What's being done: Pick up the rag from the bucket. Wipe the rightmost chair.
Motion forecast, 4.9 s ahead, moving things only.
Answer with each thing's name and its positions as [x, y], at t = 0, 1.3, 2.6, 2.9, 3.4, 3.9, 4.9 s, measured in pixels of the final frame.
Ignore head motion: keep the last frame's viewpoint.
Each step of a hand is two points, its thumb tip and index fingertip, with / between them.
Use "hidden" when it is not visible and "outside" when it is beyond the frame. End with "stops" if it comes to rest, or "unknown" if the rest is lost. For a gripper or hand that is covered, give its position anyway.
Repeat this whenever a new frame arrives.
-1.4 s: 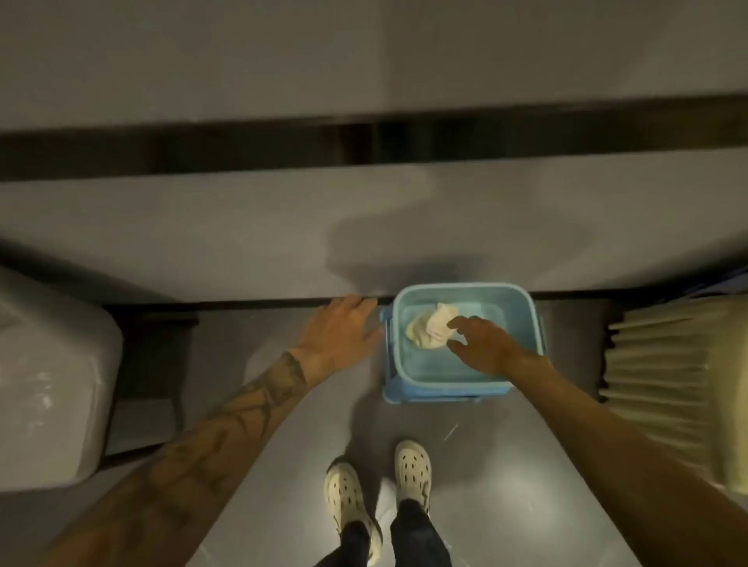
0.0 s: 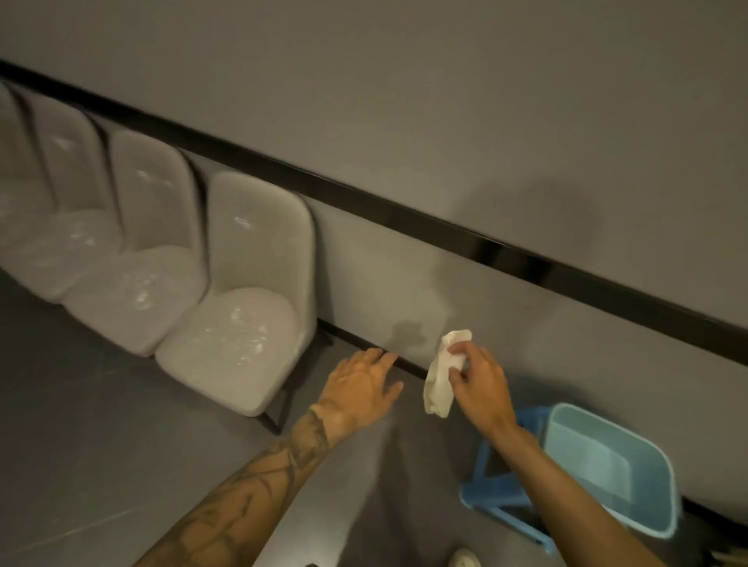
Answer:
white cloth rag: [445, 372] [235, 333] [249, 350] [270, 336] [260, 344] [239, 367] [275, 332]
left hand: [400, 381]/[393, 346] [189, 336]/[196, 321] [197, 341]/[196, 327] stops
right hand: [457, 373]/[450, 356] [250, 338]/[253, 325] [240, 351]/[256, 335] [255, 333]/[274, 320] [249, 344]/[261, 329] [232, 368]/[241, 351] [267, 332]/[276, 318]

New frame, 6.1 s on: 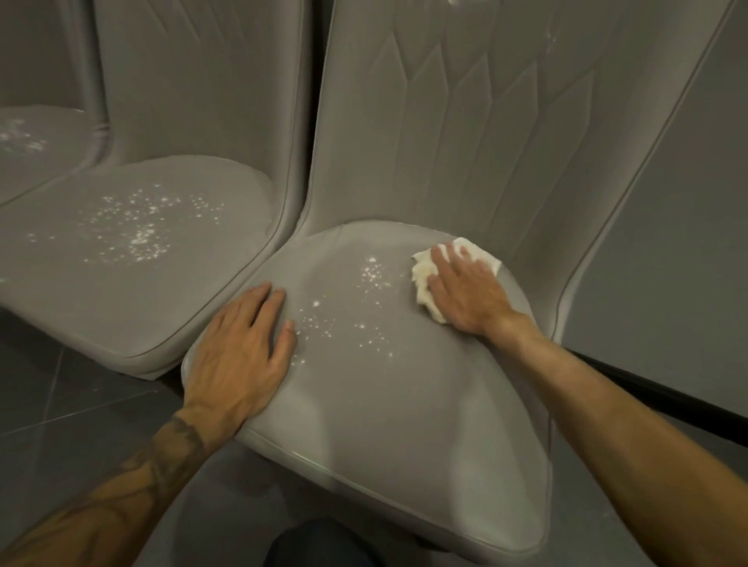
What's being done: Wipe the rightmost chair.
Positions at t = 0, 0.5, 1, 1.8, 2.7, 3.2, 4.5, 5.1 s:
white cloth rag: [451, 276] [427, 258] [382, 254] [338, 254] [313, 303] [289, 335] [343, 370] [473, 443]
left hand: [291, 326]/[276, 295] [281, 322]/[269, 293] [276, 318]/[269, 289] [258, 322]/[247, 301] [241, 320]/[239, 310] [218, 316]/[217, 299] stops
right hand: [434, 278]/[440, 251] [410, 257]/[421, 233] [361, 257]/[374, 231] [317, 257]/[327, 229] [285, 311]/[293, 273] [268, 344]/[267, 302] [322, 379]/[322, 332] [448, 446]/[449, 389]

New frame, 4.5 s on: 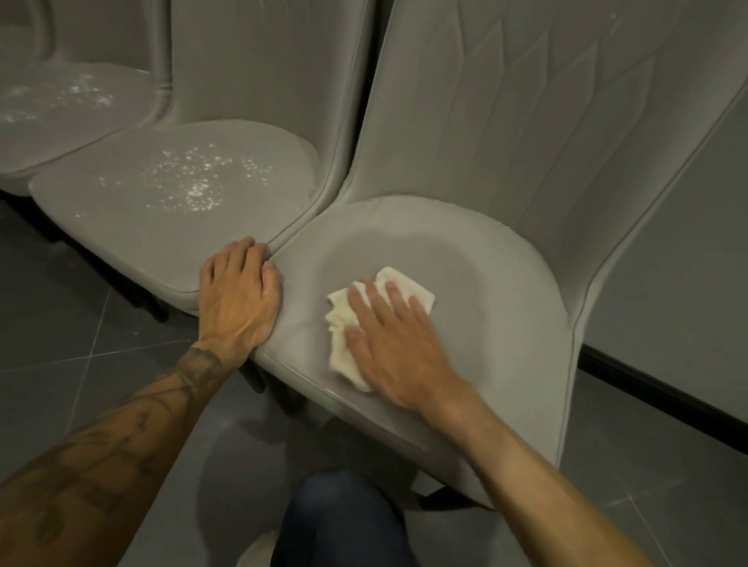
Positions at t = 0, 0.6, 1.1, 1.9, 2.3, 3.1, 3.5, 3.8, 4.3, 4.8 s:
white cloth rag: [375, 324] [493, 397] [483, 423] [335, 301] [371, 229] [403, 214] [400, 211] [503, 247] [513, 254] [415, 214]
left hand: [267, 267]/[263, 256] [266, 268]/[262, 255] [265, 269]/[262, 256] [264, 259]/[259, 249] [290, 242]/[287, 237] [331, 232]/[324, 221] stops
right hand: [356, 329]/[358, 289] [471, 395]/[473, 350] [453, 428]/[459, 383] [312, 302]/[328, 266] [353, 222]/[374, 205] [392, 205]/[401, 190] [392, 201]/[402, 191] [494, 234]/[508, 220] [510, 242]/[519, 227] [403, 203]/[408, 191]

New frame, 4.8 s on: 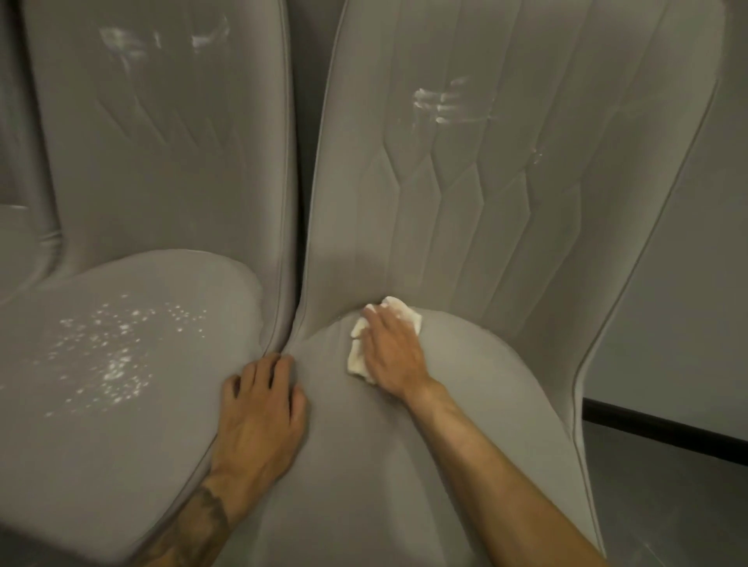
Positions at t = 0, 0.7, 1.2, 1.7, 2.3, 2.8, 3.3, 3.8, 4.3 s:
white cloth rag: [381, 336] [423, 291] [530, 173] [561, 149] [612, 67] [576, 81] [559, 92] [521, 124] [508, 183]
left hand: [291, 390]/[284, 370] [302, 371]/[292, 358] [366, 177]/[350, 120] [367, 150]/[350, 91] stops
right hand: [367, 329]/[367, 310] [439, 280]/[447, 250] [533, 173]/[557, 122] [555, 157]/[577, 95] [609, 45]/outside [543, 91]/[588, 20] [535, 97]/[574, 35] [501, 130]/[530, 74] [492, 191]/[514, 146]

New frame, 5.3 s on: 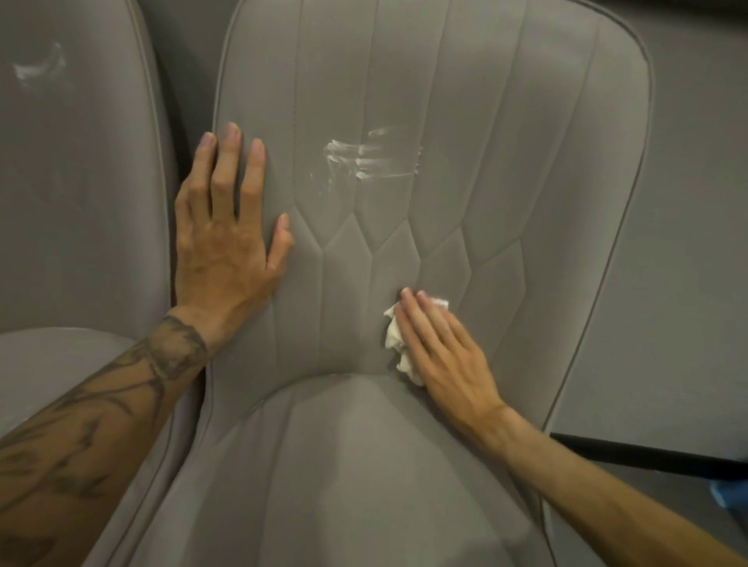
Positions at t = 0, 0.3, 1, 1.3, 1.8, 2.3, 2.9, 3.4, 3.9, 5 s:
white cloth rag: [417, 336] [448, 228] [440, 224] [439, 210] [445, 169] [400, 136] [361, 126] [337, 177] [342, 185] [354, 91]
left hand: [274, 211]/[241, 140] [274, 211]/[240, 141] [276, 211]/[242, 141] [276, 211]/[242, 140] [277, 211]/[243, 141] [276, 210]/[242, 140] [273, 212]/[244, 142] [265, 214]/[244, 139] [263, 215]/[244, 140] [260, 217]/[246, 141]
right hand: [424, 338]/[409, 300] [435, 232]/[460, 180] [412, 227]/[428, 175] [403, 214]/[426, 161] [413, 167]/[422, 111] [372, 127]/[377, 65] [337, 124]/[346, 60] [315, 177]/[308, 122] [333, 182]/[314, 133] [342, 70]/[354, 6]

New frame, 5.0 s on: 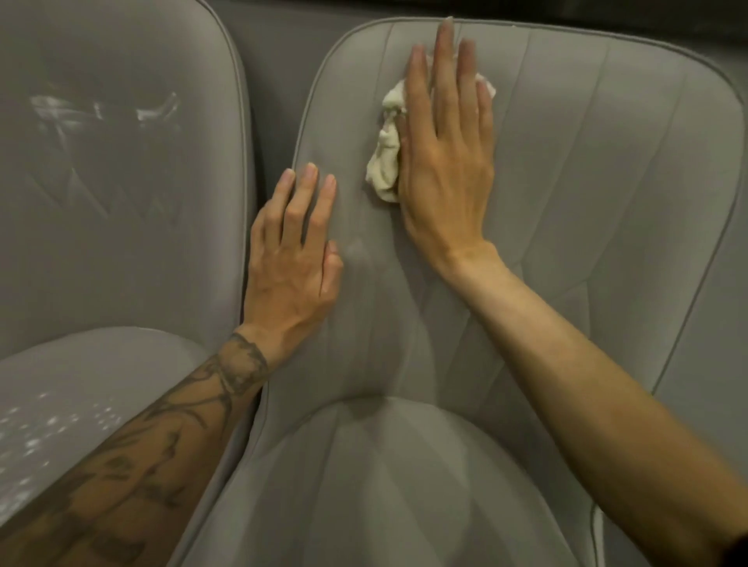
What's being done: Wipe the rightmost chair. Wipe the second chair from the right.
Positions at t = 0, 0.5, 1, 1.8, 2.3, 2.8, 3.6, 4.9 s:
white cloth rag: [424, 132] [382, 218] [316, 316] outside [50, 559] [62, 527] [115, 447] outside
left hand: [325, 243]/[320, 175] [294, 341]/[290, 279] [272, 430]/[274, 373] outside outside outside outside outside
right hand: [415, 114]/[431, 57] [377, 199]/[379, 150] [303, 311]/[287, 278] [47, 557]/[34, 520] [69, 494]/[109, 453] [52, 511]/[93, 498] [74, 456]/[129, 402] outside/[31, 503]

